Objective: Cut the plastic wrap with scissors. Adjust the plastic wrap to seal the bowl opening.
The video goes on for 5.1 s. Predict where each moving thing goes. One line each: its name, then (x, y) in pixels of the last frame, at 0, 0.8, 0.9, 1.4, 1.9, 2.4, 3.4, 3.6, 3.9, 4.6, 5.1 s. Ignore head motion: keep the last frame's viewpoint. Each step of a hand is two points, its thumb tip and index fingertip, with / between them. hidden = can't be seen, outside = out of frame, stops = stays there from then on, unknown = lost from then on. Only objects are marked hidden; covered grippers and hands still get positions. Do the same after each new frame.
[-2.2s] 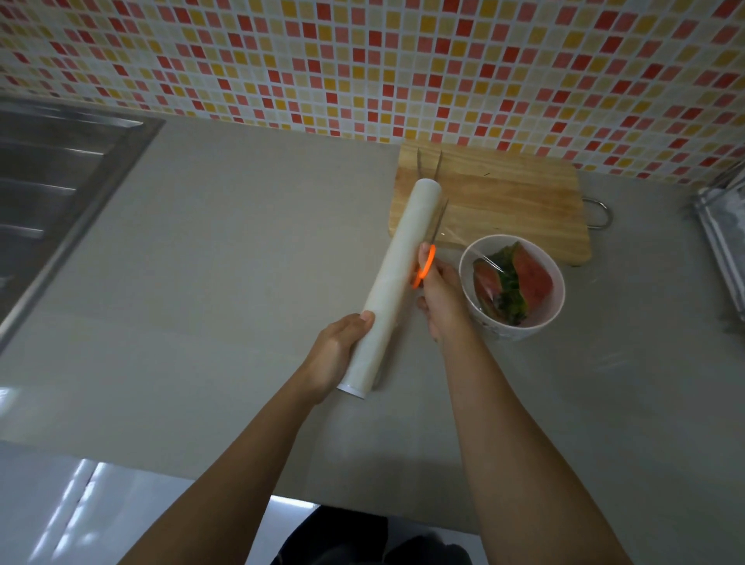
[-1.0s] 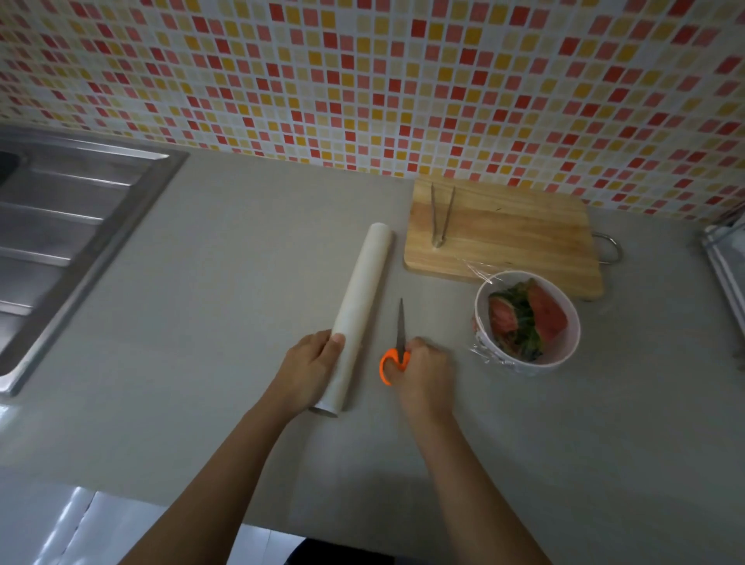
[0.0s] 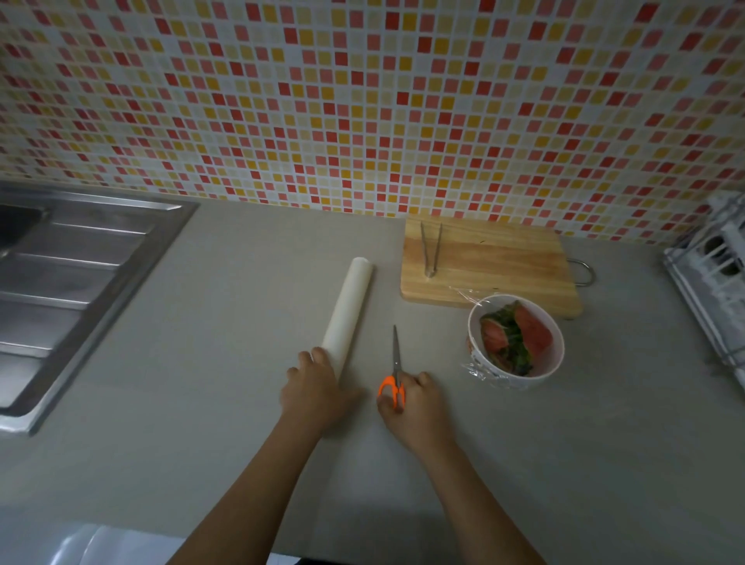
white bowl of watermelon: (516, 338) (516, 338) (516, 338) (516, 338) (496, 364) stops
clear sheet of plastic wrap: (510, 335) (510, 335) (510, 335) (510, 335) (500, 362) stops
left hand: (350, 382)/(320, 362) (370, 389)/(321, 351) (375, 387)/(320, 343) (452, 338)/(459, 352) (450, 311)/(478, 333) (439, 316)/(448, 332) (444, 298)/(458, 334) (455, 304)/(454, 337) (451, 304)/(452, 326) stops
right hand: (388, 395)/(394, 384) (463, 338)/(473, 330) (535, 314)/(543, 308) (584, 292)/(539, 314) (574, 341)/(519, 366) (536, 313)/(530, 328) (532, 306)/(516, 336) (524, 315)/(517, 333) (528, 309)/(522, 323) (531, 314)/(519, 320) (531, 317)/(523, 323)

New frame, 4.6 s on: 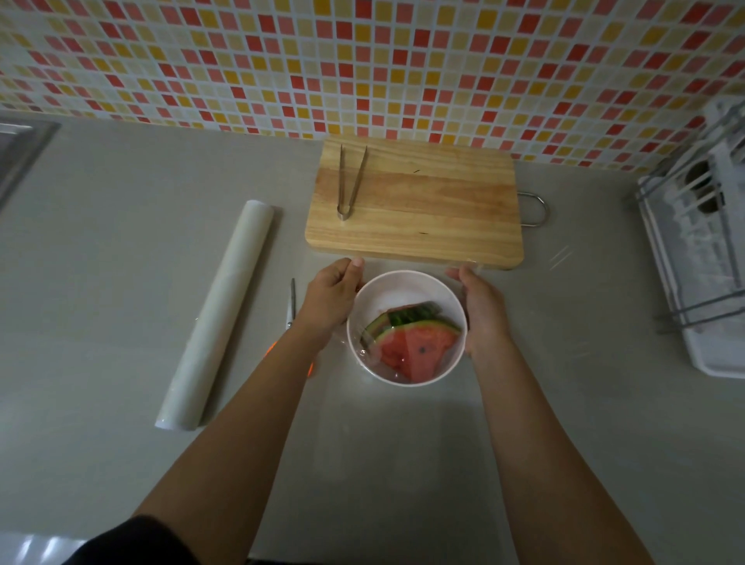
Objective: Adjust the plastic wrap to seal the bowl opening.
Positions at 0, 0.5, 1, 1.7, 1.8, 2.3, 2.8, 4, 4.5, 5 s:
white bowl of watermelon: (407, 327) (407, 327) (407, 327) (407, 327) (407, 327) (407, 327) (408, 327) (430, 335) stops
clear sheet of plastic wrap: (406, 324) (406, 324) (406, 326) (407, 326) (407, 326) (408, 326) (404, 327) (430, 334) stops
left hand: (358, 257)/(356, 289) (355, 258)/(354, 290) (365, 280)/(372, 295) (364, 281)/(375, 279) (364, 281)/(375, 279) (357, 277)/(371, 277) (318, 257)/(336, 276) (391, 292)/(389, 308) (400, 298)/(397, 300) (369, 258)/(394, 282)
right hand: (457, 266)/(441, 274) (457, 270)/(444, 278) (452, 284)/(441, 290) (526, 274)/(514, 253) (479, 282)/(460, 260) (491, 279)/(429, 285) (492, 276)/(447, 313) (461, 269)/(444, 293) (442, 269)/(432, 274) (450, 262)/(431, 279)

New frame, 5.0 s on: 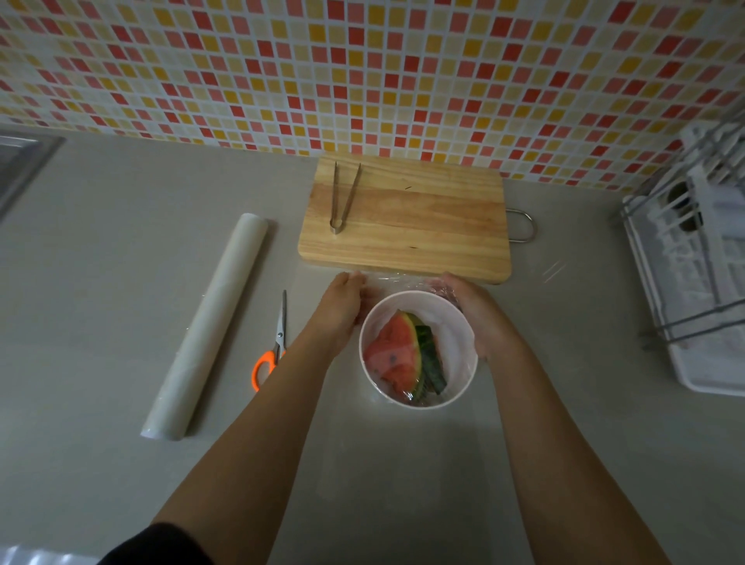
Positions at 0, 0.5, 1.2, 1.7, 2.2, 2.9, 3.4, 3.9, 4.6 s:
white bowl of watermelon: (418, 350) (418, 350) (418, 350) (418, 350) (418, 350) (418, 350) (417, 345) (404, 339) (399, 337)
clear sheet of plastic wrap: (418, 343) (419, 344) (418, 346) (417, 346) (416, 345) (418, 346) (417, 344) (404, 338) (399, 335)
left hand: (358, 271)/(383, 294) (378, 293)/(391, 301) (380, 297)/(381, 286) (367, 311)/(362, 285) (388, 271)/(417, 276) (321, 283)/(365, 278) (338, 316)/(382, 312) (323, 285)/(323, 270) (333, 295)/(366, 287)
right hand: (438, 276)/(420, 292) (438, 300)/(429, 309) (445, 300)/(435, 311) (458, 300)/(455, 289) (471, 298)/(438, 291) (507, 297)/(467, 279) (499, 304)/(439, 305) (475, 321)/(472, 308) (446, 278)/(416, 273)

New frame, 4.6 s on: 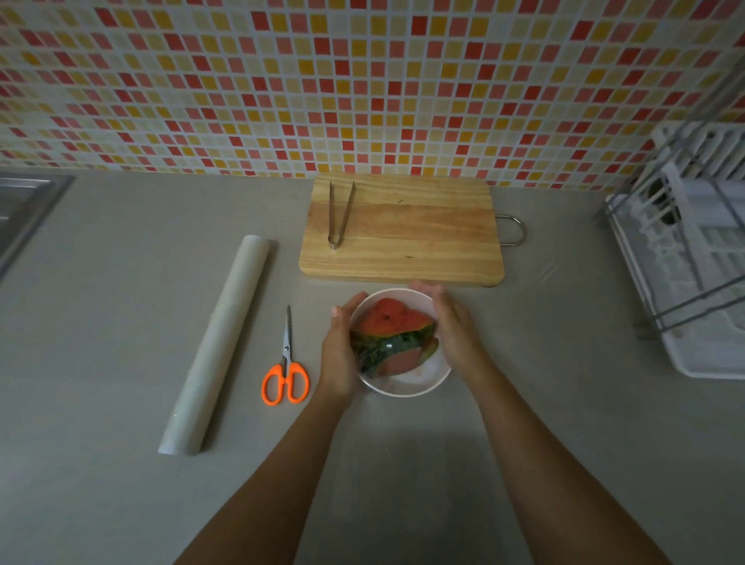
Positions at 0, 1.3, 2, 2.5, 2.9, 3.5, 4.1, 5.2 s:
white bowl of watermelon: (400, 341) (396, 366) (397, 367) (397, 367) (397, 367) (400, 364) (389, 361) (396, 360)
clear sheet of plastic wrap: (400, 340) (396, 366) (399, 370) (396, 369) (399, 368) (401, 363) (389, 360) (396, 359)
left hand: (335, 305)/(366, 297) (354, 303)/(363, 302) (352, 317)/(364, 304) (389, 301)/(395, 315) (330, 302)/(361, 304) (344, 293)/(364, 323) (285, 305)/(340, 329) (316, 331)/(366, 340)
right hand: (441, 283)/(412, 280) (431, 294)/(425, 290) (420, 302)/(408, 286) (414, 308)/(409, 284) (455, 304)/(427, 304) (443, 311)/(405, 325) (467, 321)/(420, 341) (470, 343)/(422, 336)

